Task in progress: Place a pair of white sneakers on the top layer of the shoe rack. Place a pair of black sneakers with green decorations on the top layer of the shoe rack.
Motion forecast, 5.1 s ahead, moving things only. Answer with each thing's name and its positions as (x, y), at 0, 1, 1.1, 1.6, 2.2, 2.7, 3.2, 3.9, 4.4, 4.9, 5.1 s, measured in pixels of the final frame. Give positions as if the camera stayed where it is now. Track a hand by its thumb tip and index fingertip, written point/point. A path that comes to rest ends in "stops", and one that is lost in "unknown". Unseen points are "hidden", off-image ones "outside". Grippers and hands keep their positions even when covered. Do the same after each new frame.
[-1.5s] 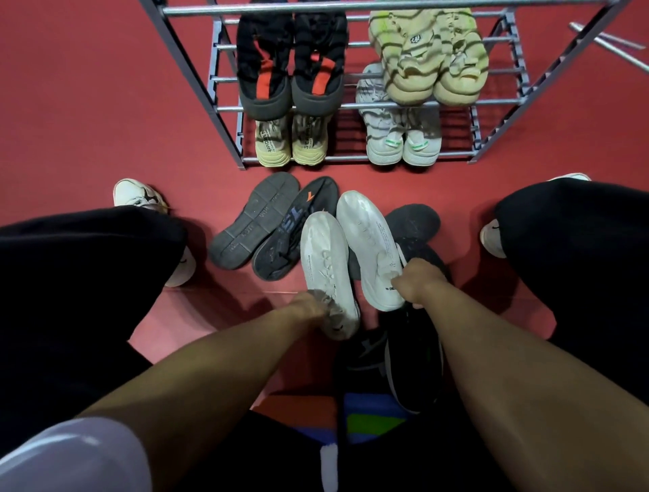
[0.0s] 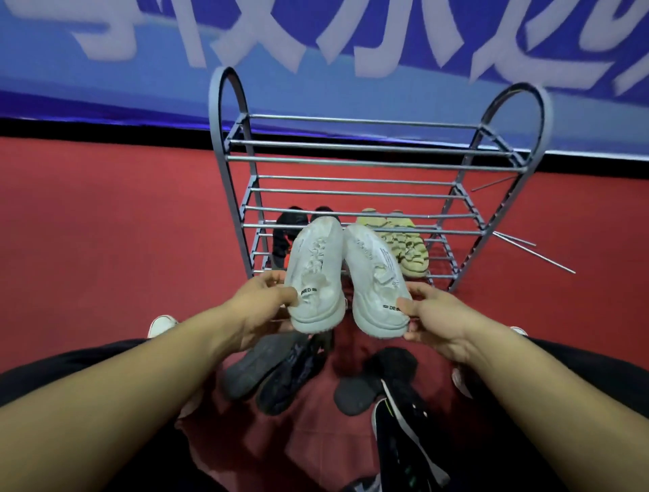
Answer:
white sneaker: (315, 276) (288, 204) (288, 203) (287, 202) (281, 208) stops
white sneaker: (376, 280) (330, 204) (331, 203) (327, 203) (323, 209) stops
black sneaker with green stripes: (396, 454) (396, 454) (396, 454) (396, 454) (396, 454) (413, 483) (381, 432) (347, 400) (351, 404) (312, 347) (323, 362)
black sneaker with green stripes: (418, 426) (418, 426) (418, 426) (418, 426) (418, 426) (426, 419) (419, 401) (410, 378) (412, 388) (414, 377) (374, 374)
left hand: (298, 303)/(299, 285) (273, 213)/(276, 207) (276, 214)/(276, 209) (272, 210)/(267, 203) (374, 372)/(375, 366) (398, 471)/(385, 458) (358, 404)/(354, 404) (324, 402)/(308, 407) (312, 376)/(319, 366) (285, 360)/(275, 372) (316, 380)/(311, 390)
right hand: (394, 301)/(389, 287) (336, 209)/(336, 210) (338, 209)/(341, 207) (340, 205)/(346, 210) (423, 400)/(414, 394) (418, 438)/(426, 426) (423, 428)/(433, 413) (423, 363)/(433, 367) (433, 364)/(426, 373) (447, 374)/(442, 375) (392, 374)/(385, 358)

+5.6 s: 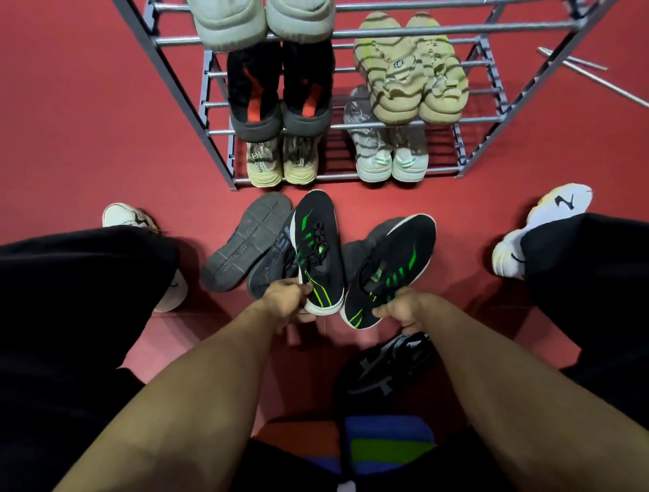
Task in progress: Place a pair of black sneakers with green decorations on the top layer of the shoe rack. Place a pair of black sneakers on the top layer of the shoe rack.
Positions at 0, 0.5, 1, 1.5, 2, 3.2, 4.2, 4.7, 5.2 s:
black sneaker with green stripes: (317, 252) (336, 256) (346, 215) (404, 123) outside outside (419, 25) stops
black sneaker with green stripes: (390, 270) (383, 250) (421, 213) (551, 117) outside outside (486, 4) stops
black sneaker with white mesh pattern: (363, 249) (363, 249) (363, 249) (363, 249) (363, 249) (363, 249) (363, 249) (363, 249) (374, 215)
black sneaker with orange marks: (274, 264) (274, 264) (274, 264) (274, 264) (274, 264) (274, 264) (274, 264) (274, 264) (298, 236)
left hand: (312, 290)/(317, 290) (325, 297)/(331, 292) (330, 236)/(333, 240) (355, 188)/(370, 190) outside/(440, 0) outside/(403, 19) (348, 221)/(350, 211) (315, 258)/(316, 243) (277, 271)/(259, 261)
right hand: (373, 315)/(387, 305) (371, 279)/(389, 269) (445, 223)/(433, 221) (571, 162)/(551, 136) outside outside (376, 213)/(373, 206) (369, 259)/(371, 260) (364, 237)/(370, 237)

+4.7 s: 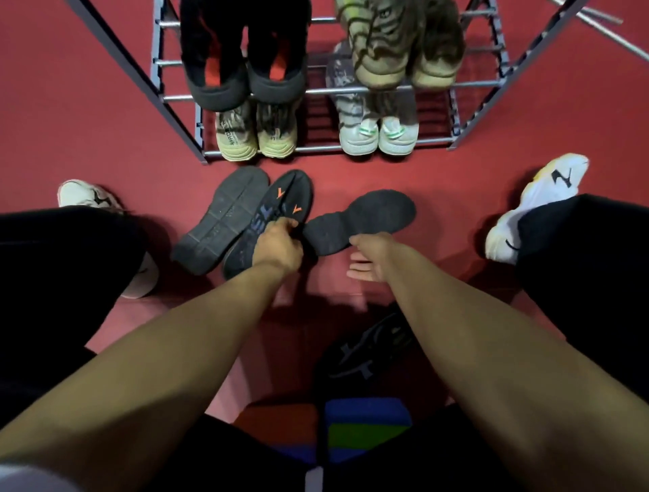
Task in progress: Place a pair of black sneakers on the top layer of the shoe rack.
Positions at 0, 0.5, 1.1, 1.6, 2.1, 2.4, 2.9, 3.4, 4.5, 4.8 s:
black sneaker with white mesh pattern: (360, 220) (356, 210) (348, 194) (348, 194) (348, 194) (348, 194) (342, 190) (339, 198) hidden hidden
black sneaker with white mesh pattern: (367, 350) (367, 350) (367, 350) (367, 349) (338, 275) (317, 204) (261, 223) (258, 221) hidden hidden
black sneaker with orange marks: (270, 218) (274, 223) (288, 244) (285, 214) stops
left hand: (293, 241)/(295, 225) (253, 255)/(234, 243) (275, 288)/(270, 271) (323, 260)/(328, 251) (262, 226)/(269, 223) (289, 234)/(290, 247) (266, 250)/(261, 233) (259, 238)/(259, 228) outside unknown
right hand: (350, 243)/(354, 243) (347, 218)/(354, 217) (352, 242)/(348, 241) (383, 327)/(373, 317) (369, 260)/(368, 262) (338, 220)/(340, 224) (342, 212)/(340, 225) (335, 225)/(338, 221) unknown

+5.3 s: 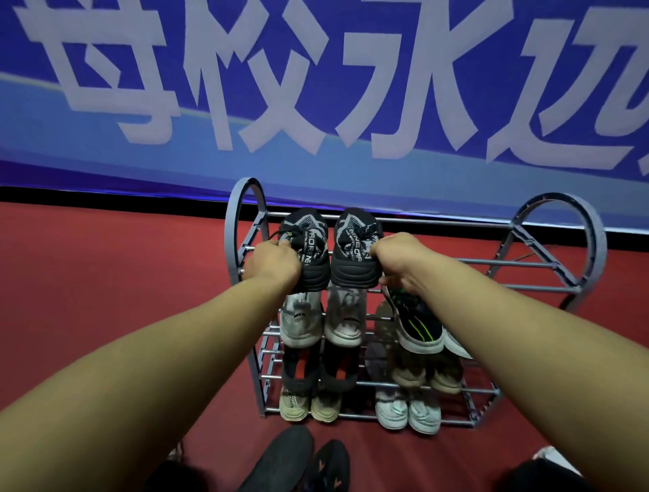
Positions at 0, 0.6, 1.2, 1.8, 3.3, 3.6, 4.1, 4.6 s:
black sneaker with orange marks: (281, 462) (281, 462) (281, 462) (281, 462) outside outside outside outside
black sneaker with orange marks: (328, 471) (328, 471) (328, 471) (328, 471) outside outside outside outside
left hand: (282, 238)/(287, 248) (281, 242)/(288, 253) (280, 242)/(285, 255) (275, 348)/(281, 347) outside outside outside outside
right hand: (369, 252)/(365, 252) (372, 253)/(362, 251) (371, 254)/(365, 256) (347, 352)/(335, 352) outside outside outside outside

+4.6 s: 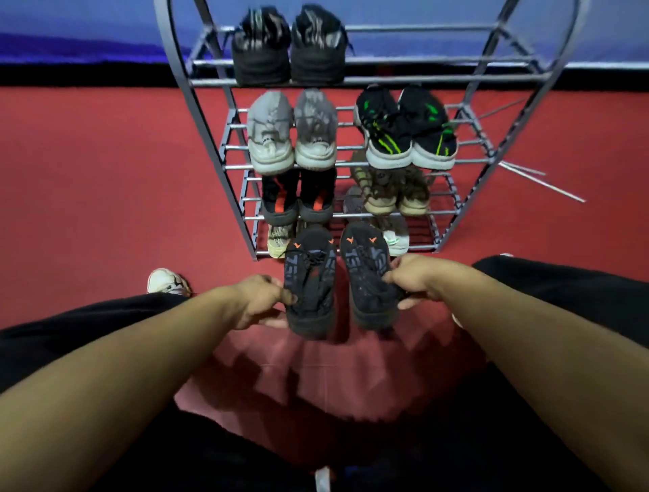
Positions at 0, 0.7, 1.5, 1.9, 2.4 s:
black sneaker with orange marks: (310, 281) (390, 59) (413, 26) (407, 37) (407, 38)
black sneaker with orange marks: (368, 276) (490, 54) (467, 33) (465, 37) (465, 39)
left hand: (293, 301)/(293, 293) (364, 98)/(337, 78) (404, 36)/(395, 49) (401, 39)/(385, 57) outside
right hand: (386, 286)/(381, 287) (516, 61)/(499, 68) (489, 43)/(481, 41) (489, 41)/(473, 60) outside

